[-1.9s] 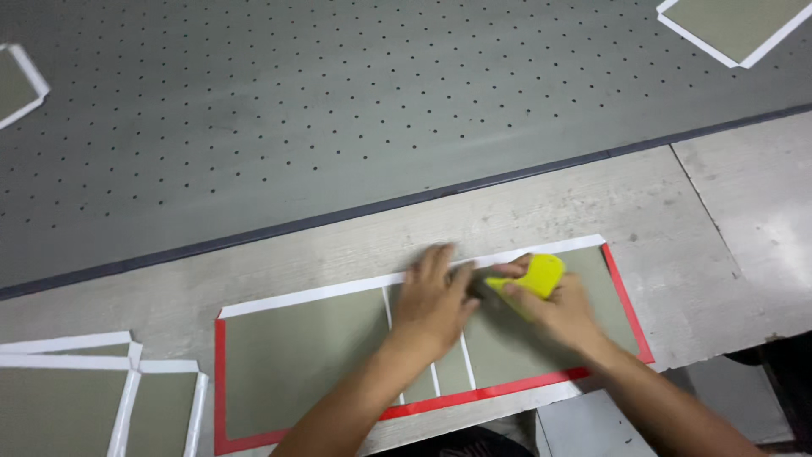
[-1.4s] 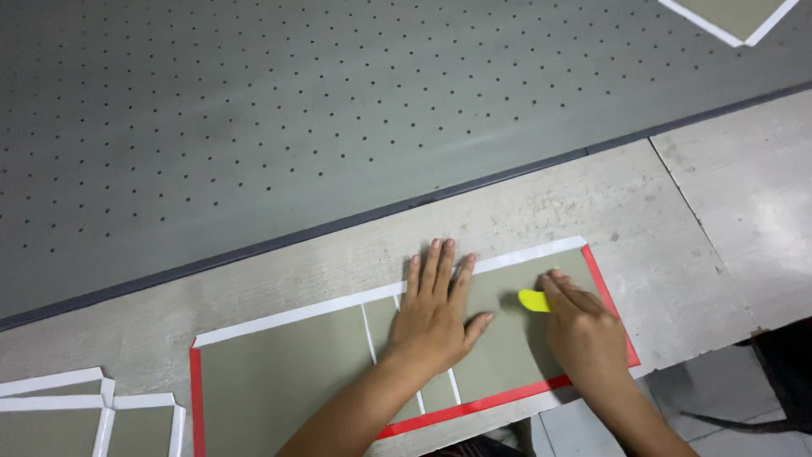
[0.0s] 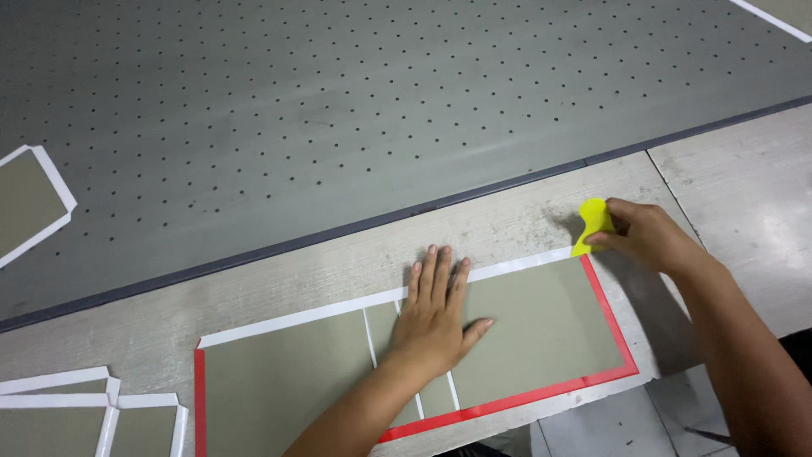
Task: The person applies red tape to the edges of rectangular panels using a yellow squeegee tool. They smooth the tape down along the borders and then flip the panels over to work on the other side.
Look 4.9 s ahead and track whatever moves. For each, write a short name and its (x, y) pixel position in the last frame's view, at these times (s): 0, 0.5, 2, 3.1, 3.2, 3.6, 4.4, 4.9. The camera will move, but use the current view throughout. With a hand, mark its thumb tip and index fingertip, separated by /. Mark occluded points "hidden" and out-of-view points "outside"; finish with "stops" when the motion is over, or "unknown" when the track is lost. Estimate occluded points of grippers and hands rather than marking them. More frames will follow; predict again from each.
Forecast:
yellow plastic squeegee: (593, 226) (617, 241) (568, 311) (489, 323) (441, 296) (425, 320) (393, 355) (353, 332)
grey panel with red border: (409, 358) (409, 358) (407, 363) (402, 372) (400, 366) (405, 361) (398, 368) (397, 372)
left hand: (492, 322)/(465, 261) (500, 322)/(462, 258) (463, 311)/(473, 282) (393, 344)/(398, 306) (393, 341)/(397, 306) (389, 335)/(392, 303) (335, 363)/(337, 319) (328, 364)/(329, 322)
right hand: (590, 246)/(611, 239) (604, 248)/(634, 253) (592, 307)/(539, 299) (492, 314)/(469, 311) (464, 308)/(444, 306) (436, 326)/(414, 328) (405, 353)/(381, 354) (373, 333)/(346, 334)

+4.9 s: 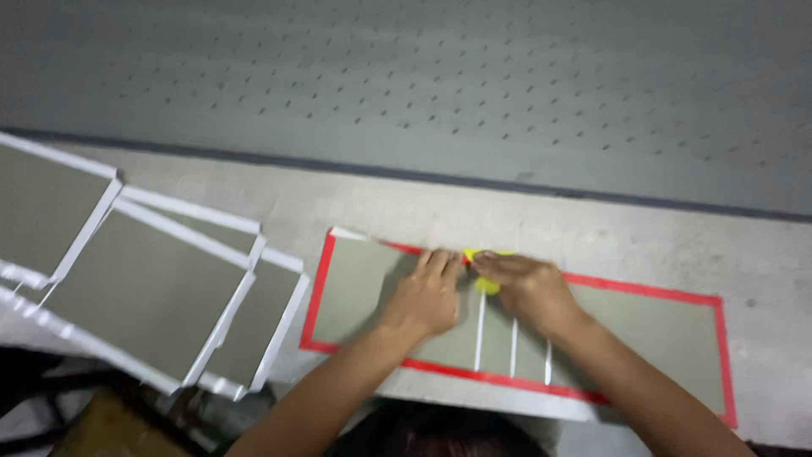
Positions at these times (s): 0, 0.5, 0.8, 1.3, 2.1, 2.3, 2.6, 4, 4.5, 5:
yellow plastic squeegee: (485, 272) (483, 263) (458, 280) (427, 252) (383, 285) (381, 225) (341, 237) hidden hidden hidden
grey panel with red border: (514, 328) (514, 328) (514, 328) (514, 328) (514, 328) (514, 328) (514, 328) (557, 295) (628, 148) outside
left hand: (447, 290)/(455, 255) (387, 279)/(400, 244) (383, 275)/(397, 243) (383, 275)/(393, 243) (352, 262)/(362, 245) (346, 265)/(349, 256) (331, 268)/(316, 250) (360, 281)/(373, 259) (380, 286)/(376, 257) (398, 331)/(398, 308)
right hand: (503, 281)/(478, 271) (474, 265)/(473, 266) (476, 289)/(452, 282) (447, 266)/(420, 254) (400, 287)/(379, 281) (395, 244)/(380, 237) (365, 237)/(335, 232) unknown

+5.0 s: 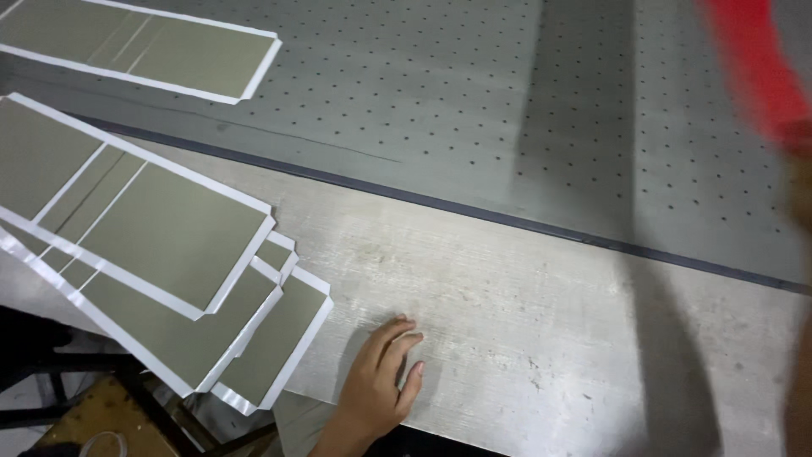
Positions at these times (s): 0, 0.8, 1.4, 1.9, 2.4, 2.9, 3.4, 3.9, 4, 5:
yellow plastic squeegee: hidden (372, 260) (310, 314) (311, 254) (280, 242) (282, 231) (328, 290) (380, 344) (413, 349) (551, 374)
grey panel with white flaps: (277, 340) (277, 340) (277, 340) (277, 340) (277, 340) (277, 340) (256, 349) (293, 306) (305, 302) (373, 308)
left hand: (419, 363)/(421, 339) (243, 359)/(197, 333) (242, 356)/(206, 330) (253, 341)/(248, 311) (256, 342)/(246, 304) (259, 344)/(224, 305) (206, 333)/(180, 278) (241, 311)/(228, 266) (247, 308)/(233, 268) (271, 313)/(234, 265)
right hand: (721, 150)/(727, 142) (369, 280)/(361, 266) (308, 329)/(309, 304) (303, 262)/(304, 247) (282, 263)/(277, 265) (282, 252)/(272, 249) (282, 324)/(271, 317) (395, 345)/(371, 322) (434, 351)/(407, 328) (463, 411)/(473, 359)

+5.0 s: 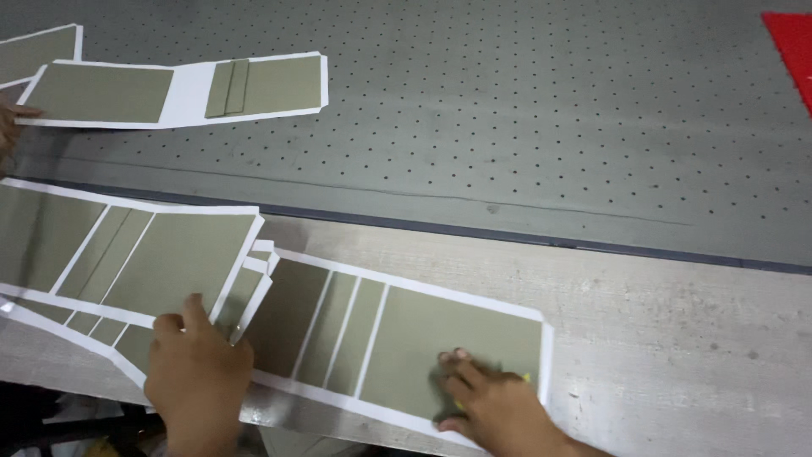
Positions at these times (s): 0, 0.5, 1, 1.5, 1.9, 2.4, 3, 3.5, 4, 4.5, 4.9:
yellow plastic squeegee: (523, 380) (733, 431) outside (808, 452) outside outside (801, 439) (763, 388) (676, 400) (672, 423) (677, 387)
grey panel with white flaps: (343, 333) (580, 362) (561, 366) (516, 357) (501, 378) (504, 375) (517, 351) (508, 356) stops
left hand: (239, 346)/(201, 303) (366, 356)/(310, 333) outside/(636, 419) outside/(675, 411) outside/(684, 443) outside/(679, 438) (689, 448)/(682, 448) (671, 387)/(678, 387) (691, 366)/(721, 370) (685, 357)/(712, 360) (669, 339)/(703, 336)
right hand: (443, 428)/(447, 373) outside/(701, 402) (803, 418)/(786, 378) outside outside outside (800, 421)/(769, 426) (743, 368)/(753, 423) (694, 439)/(690, 403) (693, 452)/(691, 425) (700, 412)/(684, 382)

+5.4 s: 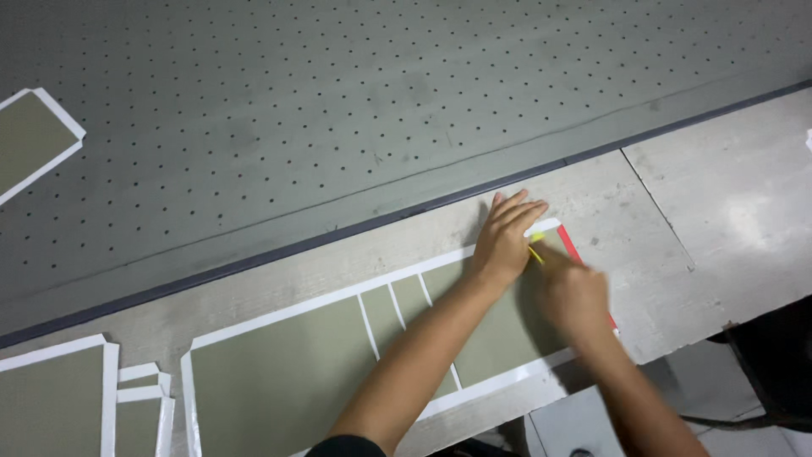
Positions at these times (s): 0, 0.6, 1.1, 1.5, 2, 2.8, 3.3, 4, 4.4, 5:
yellow plastic squeegee: (535, 248) (587, 291) (655, 380) (502, 404) (525, 328) (696, 309) (704, 326) (687, 284) (645, 243) (636, 302)
grey panel with white flaps: (405, 340) (405, 340) (405, 353) (479, 234) (416, 258) (419, 312) (414, 325) (453, 337) stops
left hand: (525, 225)/(545, 206) (548, 250)/(572, 233) (582, 296)/(587, 253) (533, 63)/(504, 47) (230, 214)/(216, 233) (571, 398)/(576, 324) (587, 422)/(582, 321) (639, 341)/(603, 285) (600, 277)/(600, 262) (595, 269)/(622, 257)
right hand: (547, 263)/(542, 252) (612, 307)/(572, 288) (649, 385)/(618, 353) (504, 401)/(477, 379) (540, 347)/(511, 313) (710, 307)/(687, 291) (714, 324)/(704, 310) (684, 285)/(676, 298) (641, 240)/(654, 276) (654, 325)/(631, 298)

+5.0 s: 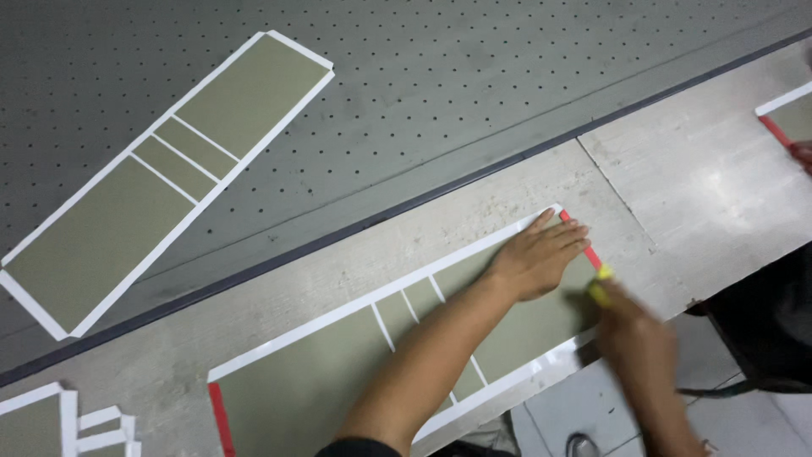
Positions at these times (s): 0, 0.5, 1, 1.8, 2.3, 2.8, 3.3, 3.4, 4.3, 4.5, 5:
yellow plastic squeegee: (600, 287) (561, 260) (548, 226) (358, 305) (209, 352) (201, 341) (562, 181) (562, 199) (544, 202) (541, 203) (558, 229)
grey panel with white flaps: (424, 343) (424, 343) (424, 343) (422, 354) (411, 361) (411, 361) (390, 362) stops
left hand: (560, 257)/(586, 242) (541, 228)/(552, 211) (523, 212)/(542, 198) (284, 407)/(218, 392) (280, 412)/(203, 401) (280, 410)/(205, 400) (244, 417)/(192, 394) (244, 419)/(188, 393) (457, 304)/(436, 255) stops
right hand: (619, 307)/(596, 282) (571, 272)/(562, 260) (563, 243)/(556, 235) (354, 305)/(355, 304) (201, 366)/(212, 354) (207, 350)/(225, 331) (549, 184)/(565, 189) (553, 203)/(581, 210) (537, 209)/(558, 212) (537, 210)/(556, 211) (564, 241)/(556, 223)

